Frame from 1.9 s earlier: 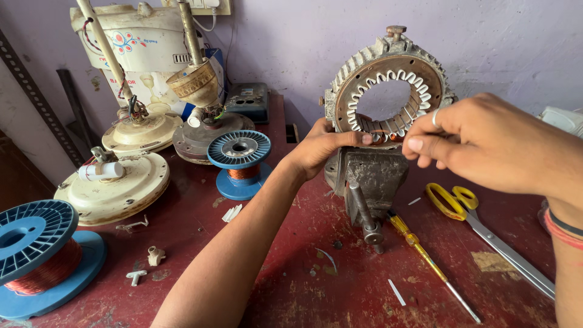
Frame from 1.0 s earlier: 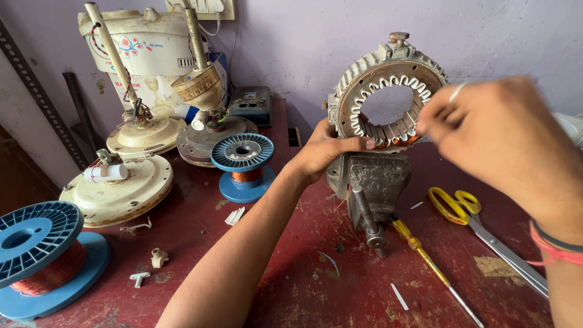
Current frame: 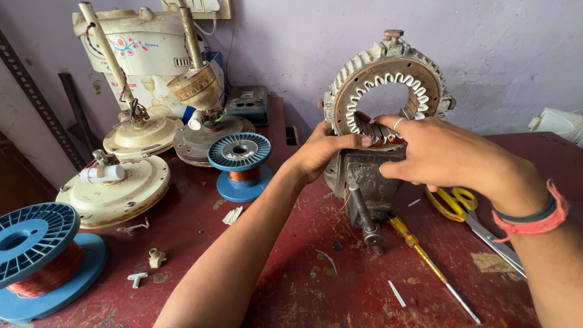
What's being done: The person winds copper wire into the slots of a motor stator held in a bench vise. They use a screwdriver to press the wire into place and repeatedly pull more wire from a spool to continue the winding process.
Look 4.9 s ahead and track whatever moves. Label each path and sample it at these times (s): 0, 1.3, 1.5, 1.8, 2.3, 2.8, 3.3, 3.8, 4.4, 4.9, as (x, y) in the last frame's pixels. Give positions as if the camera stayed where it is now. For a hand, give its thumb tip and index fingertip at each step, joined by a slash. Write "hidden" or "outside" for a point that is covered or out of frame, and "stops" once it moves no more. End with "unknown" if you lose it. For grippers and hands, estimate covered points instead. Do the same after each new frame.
thin copper wire strand: (373, 124) (389, 120) (382, 113) (387, 126) (391, 121) (392, 127) (384, 176) (384, 141) (383, 107) (386, 107)
right hand: (383, 172)/(381, 123) (395, 119)/(392, 119) (394, 116)/(390, 115) (395, 125)/(393, 125) (401, 123)/(398, 120) (400, 127)/(398, 129) (408, 173)/(398, 173) (441, 81)/(409, 84) (414, 88)/(374, 103) (412, 91)/(377, 104)

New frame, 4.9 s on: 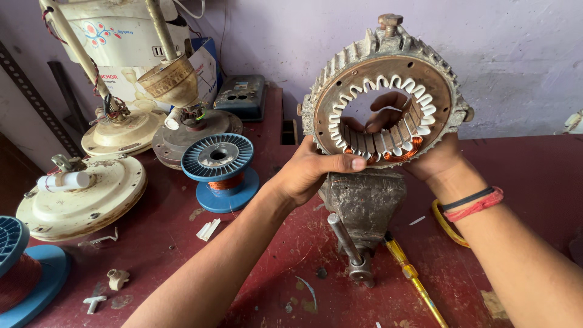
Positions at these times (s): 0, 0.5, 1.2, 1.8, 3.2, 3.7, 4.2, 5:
small blue spool of copper wire: (221, 172) (221, 172) (221, 172) (221, 172) (221, 172) (221, 172) (221, 172) (174, 154)
thin copper wire strand: (388, 108) (398, 110) (363, 194) (373, 227) outside (311, 311) outside (381, 265)
left hand: (359, 164)/(361, 137) (360, 166)/(363, 141) (359, 164)/(360, 134) (364, 162)/(354, 135) (360, 162)/(342, 132) (363, 163)/(360, 137) (273, 113)/(270, 82) (149, 122)/(149, 127)
right hand: (421, 90)/(377, 105) (429, 92)/(396, 106) (367, 212)/(370, 175) (381, 234)/(385, 237) outside (361, 233)/(352, 215) (343, 305)/(327, 299) (383, 299)/(377, 309)

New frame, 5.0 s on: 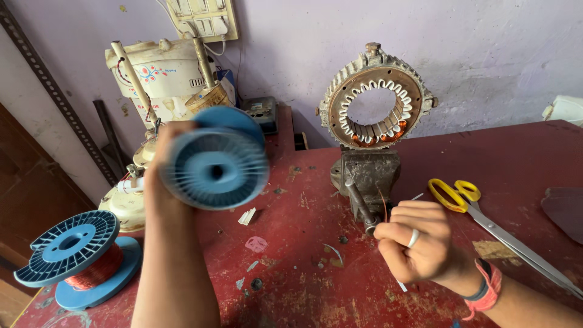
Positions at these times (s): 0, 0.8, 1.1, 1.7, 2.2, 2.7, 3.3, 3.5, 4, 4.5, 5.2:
small blue spool of copper wire: (219, 159) (204, 95) (268, 121) (218, 160) (244, 124) (280, 167) (268, 167) stops
thin copper wire strand: (383, 205) (312, 234) (332, 160) (403, 154) (385, 186) (372, 176) (353, 185) (368, 183) (372, 182) (381, 188) (308, 234)
left hand: (201, 135)/(201, 139) (172, 91)/(176, 82) (246, 97)/(233, 68) (213, 116)/(218, 115) (237, 116)/(228, 85) (279, 156)/(284, 137) (344, 152)/(321, 97) (364, 148)/(353, 107) (362, 146)/(361, 120) (364, 147)/(359, 118) (364, 148)/(360, 124)
right hand: (388, 228)/(384, 233) (395, 214)/(384, 196) (356, 177)/(351, 162) (537, 193)/(515, 196) outside/(377, 325) (376, 176)/(388, 169) (363, 188)/(373, 194) (369, 187)/(373, 197) (375, 189)/(375, 199) (387, 191)/(389, 204) (330, 264)/(346, 270)

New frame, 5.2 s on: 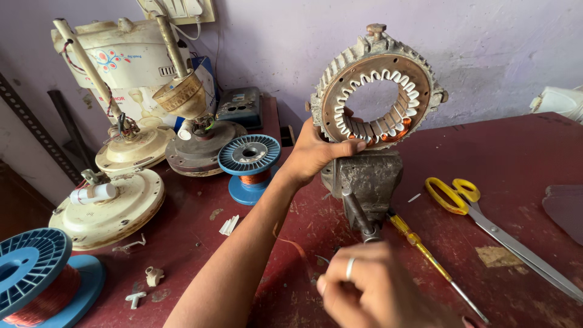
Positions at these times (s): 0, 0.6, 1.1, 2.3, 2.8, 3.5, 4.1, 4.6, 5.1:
thin copper wire strand: (299, 251) (354, 237) (370, 255) (372, 140) (373, 142) (368, 136) (359, 139) stops
left hand: (361, 147)/(355, 118) (362, 146)/(354, 109) (367, 143)/(343, 101) (360, 145)/(345, 102) (362, 140)/(352, 108) (286, 78)/(346, 94) (300, 65)/(351, 90) (305, 67)/(356, 94) (311, 79)/(353, 98)
right hand: (325, 287)/(343, 294) (386, 172)/(392, 195) (365, 188)/(370, 192) (391, 137)/(389, 128) (386, 143)/(386, 133) (371, 147)/(375, 124) (357, 147)/(371, 113) (357, 153)/(362, 140) (356, 155)/(360, 144)

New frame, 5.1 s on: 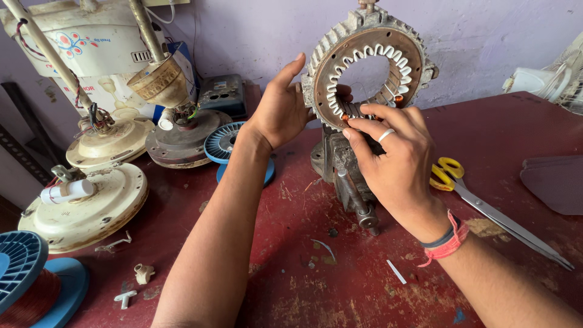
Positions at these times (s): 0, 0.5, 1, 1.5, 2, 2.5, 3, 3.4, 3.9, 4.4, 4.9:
yellow-handled screwdriver: (422, 233) (422, 233) (422, 233) (422, 233) (422, 233) (422, 233) (422, 233) (422, 233) (422, 233) (478, 137) (565, 133)
thin copper wire strand: (350, 118) (319, 183) (354, 131) (358, 130) (328, 151) (368, 148) (364, 166) (339, 222) hidden hidden hidden
left hand: (300, 57)/(343, 77) (304, 115)/(326, 97) (319, 128)/(338, 108) (328, 122)/(337, 101) (340, 124)/(342, 90) (354, 126)/(343, 90) (353, 126)/(344, 96) (353, 127)/(345, 96) (355, 125)/(344, 95) (361, 126)/(354, 102) (360, 128)/(354, 107)
right hand: (349, 132)/(353, 122) (351, 134)/(356, 121) (367, 137)/(372, 123) (376, 137)/(377, 131) (376, 148)/(378, 140) (377, 152)/(378, 144) (378, 166)/(375, 166) (361, 216)/(355, 216) (405, 208)/(433, 211) (466, 117)/(462, 132) (473, 121)/(492, 110)

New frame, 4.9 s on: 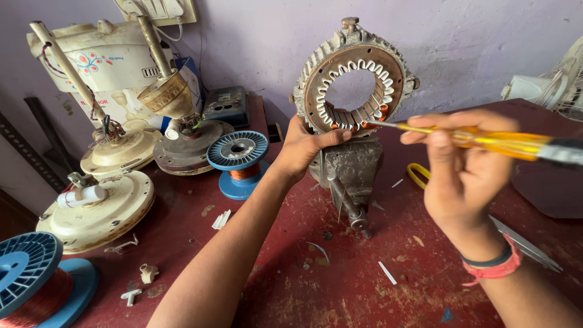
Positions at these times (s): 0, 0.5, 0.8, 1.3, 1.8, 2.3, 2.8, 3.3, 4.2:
yellow-handled screwdriver: (487, 141) (468, 147) (456, 155) (404, 192) (385, 190) (391, 192) (388, 183) (416, 202) (383, 198)
right hand: (441, 130)/(459, 120) (414, 138)/(430, 133) (407, 143)/(424, 139) (377, 162)/(389, 161) (361, 158)/(361, 144) (365, 159)/(368, 153) (362, 155)/(362, 143) (380, 159)/(380, 157) (354, 162)/(355, 155)

